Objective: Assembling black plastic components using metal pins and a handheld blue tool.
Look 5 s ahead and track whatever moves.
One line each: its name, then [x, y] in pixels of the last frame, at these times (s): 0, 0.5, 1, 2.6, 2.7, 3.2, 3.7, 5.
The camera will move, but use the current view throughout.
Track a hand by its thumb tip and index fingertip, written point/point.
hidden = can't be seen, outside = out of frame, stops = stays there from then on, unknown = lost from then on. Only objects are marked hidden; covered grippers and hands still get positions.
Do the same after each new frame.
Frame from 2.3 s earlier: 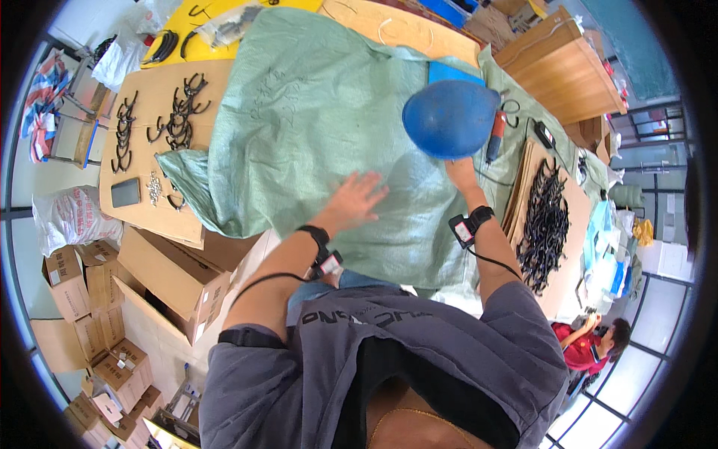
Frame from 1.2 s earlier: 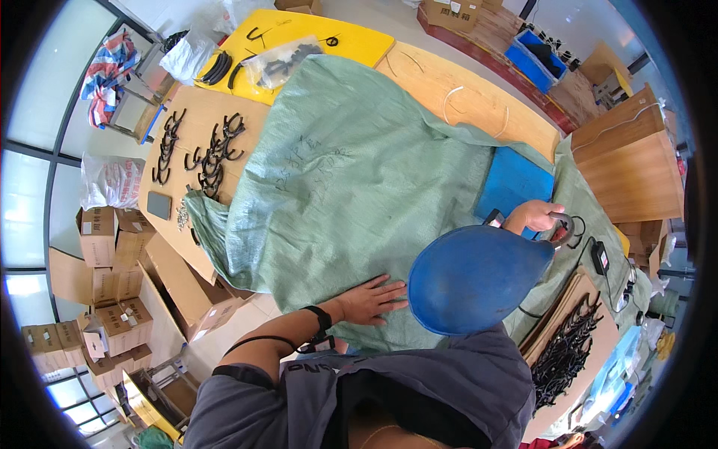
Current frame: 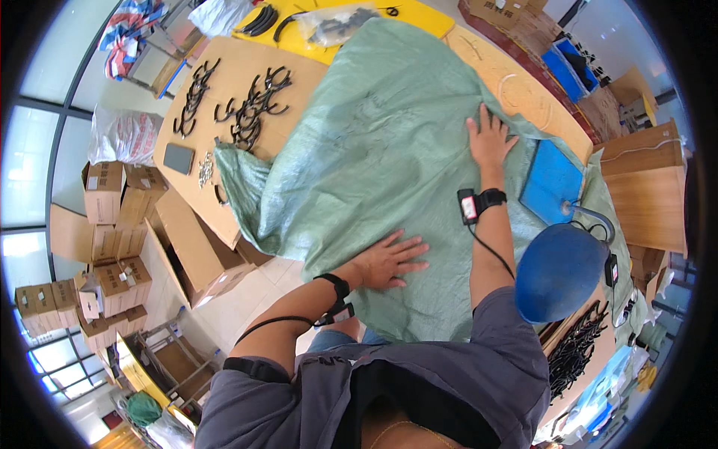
green woven sack: [387, 180] [388, 192] [401, 203] [401, 204] [399, 204] [396, 204] [397, 181] [387, 168]
left hand: [403, 283]/[427, 262] [411, 292]/[429, 271] [376, 227]/[386, 196] [347, 264]/[374, 271] [346, 262]/[373, 269] [343, 271]/[371, 272] [359, 275]/[378, 260] [334, 162]/[330, 155]
right hand: [470, 120]/[483, 104] [425, 237]/[440, 213] [402, 274]/[419, 252] [510, 312]/[514, 317] [506, 314]/[511, 319] [498, 317]/[514, 322] [433, 269]/[450, 247] [439, 125]/[458, 116]

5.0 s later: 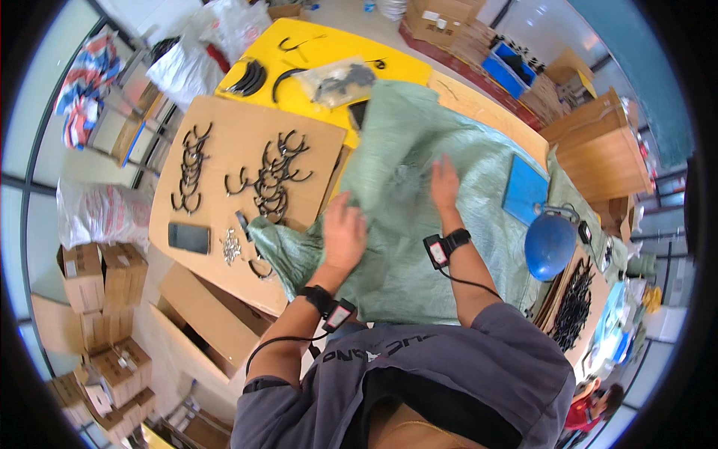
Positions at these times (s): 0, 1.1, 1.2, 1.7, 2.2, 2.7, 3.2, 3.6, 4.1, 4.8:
black square tray: [359, 113] [359, 113] [359, 113] [381, 110] [374, 94] [388, 89] [468, 230] [477, 267] [470, 254] [497, 258]
left hand: [360, 217]/[356, 212] [354, 144]/[346, 121] [362, 140]/[349, 107] [368, 139]/[356, 101] [358, 121]/[342, 87] [374, 122]/[353, 78] [446, 242]/[451, 216] [460, 275]/[469, 253] [419, 287]/[420, 265] [222, 270]/[232, 270]
right hand: [432, 164]/[443, 152] [423, 175]/[440, 154] [422, 180]/[439, 159] [412, 193]/[426, 171] [411, 187]/[426, 168] [394, 146]/[387, 135] [468, 278]/[463, 276] [477, 296]/[475, 292] [460, 275]/[457, 268] [291, 250]/[302, 240]

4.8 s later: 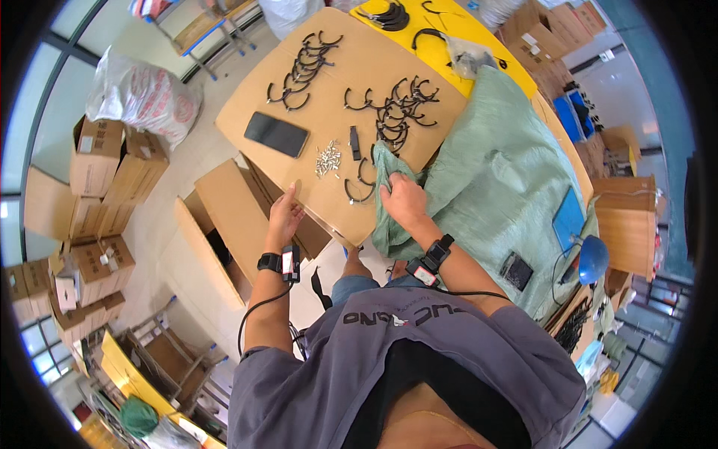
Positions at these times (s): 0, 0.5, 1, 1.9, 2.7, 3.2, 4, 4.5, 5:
green woven sack: [488, 196] [499, 198] [497, 193] [500, 182] stops
cardboard sheet holding black parts, pins and phone: [337, 118] [344, 122] [341, 122] [333, 125] [327, 128] [328, 125] [325, 128] [365, 127] [396, 140]
left hand: [292, 184]/[298, 187] [300, 174]/[302, 172] [294, 173]/[300, 170] [276, 172]/[280, 171] [265, 171]/[269, 170] [260, 170]/[264, 167] [247, 151]/[248, 149] [278, 126]/[278, 124] [299, 140]/[304, 138]
right hand: [383, 187]/[395, 181] [464, 230]/[464, 232] [474, 222]/[487, 210] [454, 118]/[455, 115] [424, 96]/[429, 108] [422, 93]/[428, 106] [432, 86]/[428, 94] [496, 104]/[485, 108] [515, 157]/[506, 168]

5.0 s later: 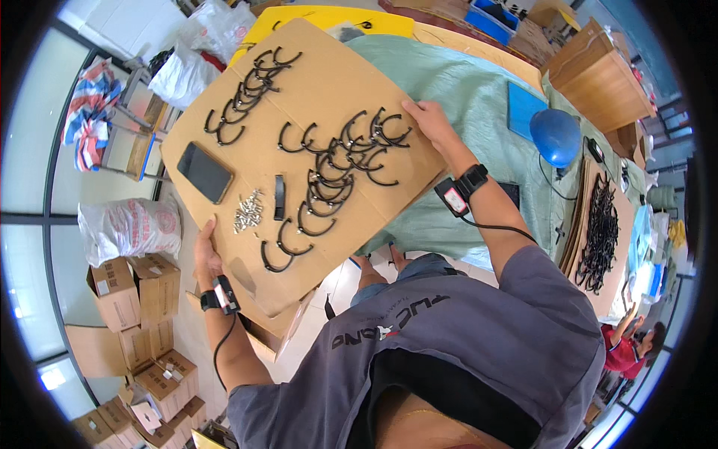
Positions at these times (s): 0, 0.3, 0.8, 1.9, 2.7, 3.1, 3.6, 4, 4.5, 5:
green woven sack: [466, 123] [466, 123] [466, 123] [466, 123] [345, 146] [317, 147] [345, 169] [312, 150] [323, 149] [307, 140]
cardboard sheet holding black parts, pins and phone: [297, 163] [348, 150] [430, 144] [451, 142] [447, 127] [449, 130] [452, 145] [451, 140] [440, 133] [417, 113]
left hand: [212, 216]/[221, 211] [255, 193]/[258, 190] [361, 145]/[360, 139] [407, 154]/[405, 150] [422, 176]/[419, 173] [430, 167]/[427, 163] [435, 168]/[431, 166] [433, 173]/[430, 171] [413, 183]/[403, 177] [353, 182]/[343, 162]
right hand: [404, 100]/[409, 116] [462, 123]/[461, 136] [528, 164]/[530, 159] [542, 173]/[545, 170] [281, 205]/[287, 201] [241, 174]/[237, 169] [345, 68]/[354, 59] [330, 48]/[323, 46] [323, 112]/[316, 105] [328, 65]/[330, 50]

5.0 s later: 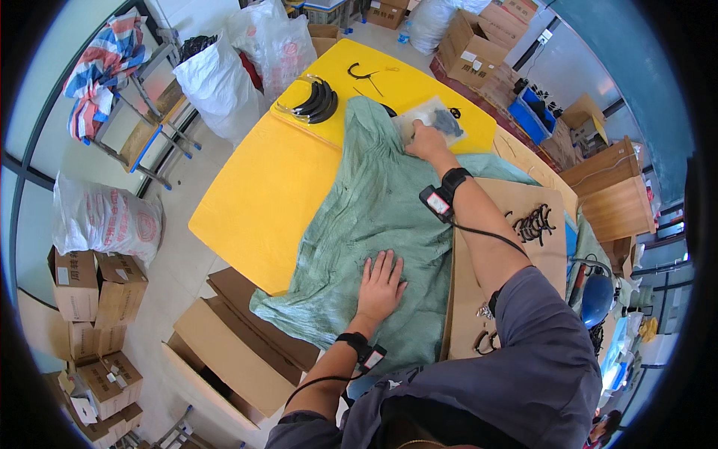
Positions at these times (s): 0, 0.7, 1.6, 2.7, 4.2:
single black headband with wire: [388, 109] [378, 87] stops
right hand: [410, 139]/[416, 121] [405, 95]/[410, 92] [315, 109]/[305, 98] [346, 162]/[334, 139] [437, 115]/[434, 116]

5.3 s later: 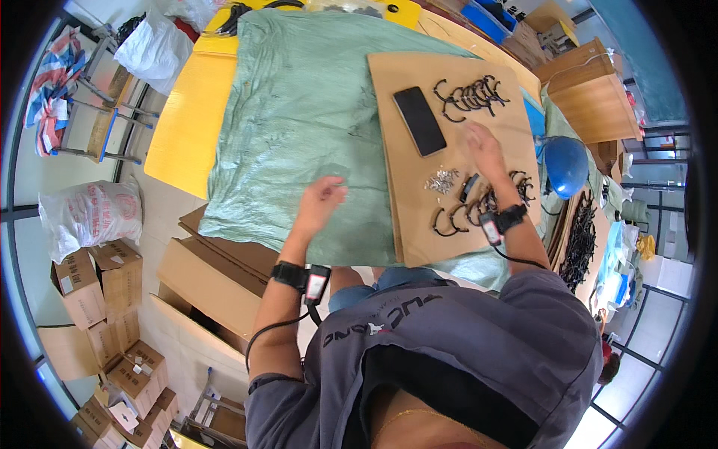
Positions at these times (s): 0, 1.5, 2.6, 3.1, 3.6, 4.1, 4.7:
cardboard sheet holding black parts, pins and phone: [454, 157] [454, 147] [413, 146] [294, 156] [252, 174] [250, 169] [262, 161]
left hand: [340, 187]/[337, 178] [399, 170]/[391, 160] [344, 180]/[338, 167] [256, 230]/[249, 219] [238, 256]/[232, 248] [240, 245]/[236, 238] [233, 246]/[231, 238]
right hand: [468, 135]/[468, 124] [536, 156]/[534, 156] [509, 116]/[500, 115] [395, 66]/[392, 76] [308, 66]/[319, 70] [316, 54]/[328, 60] [308, 51]/[321, 51]

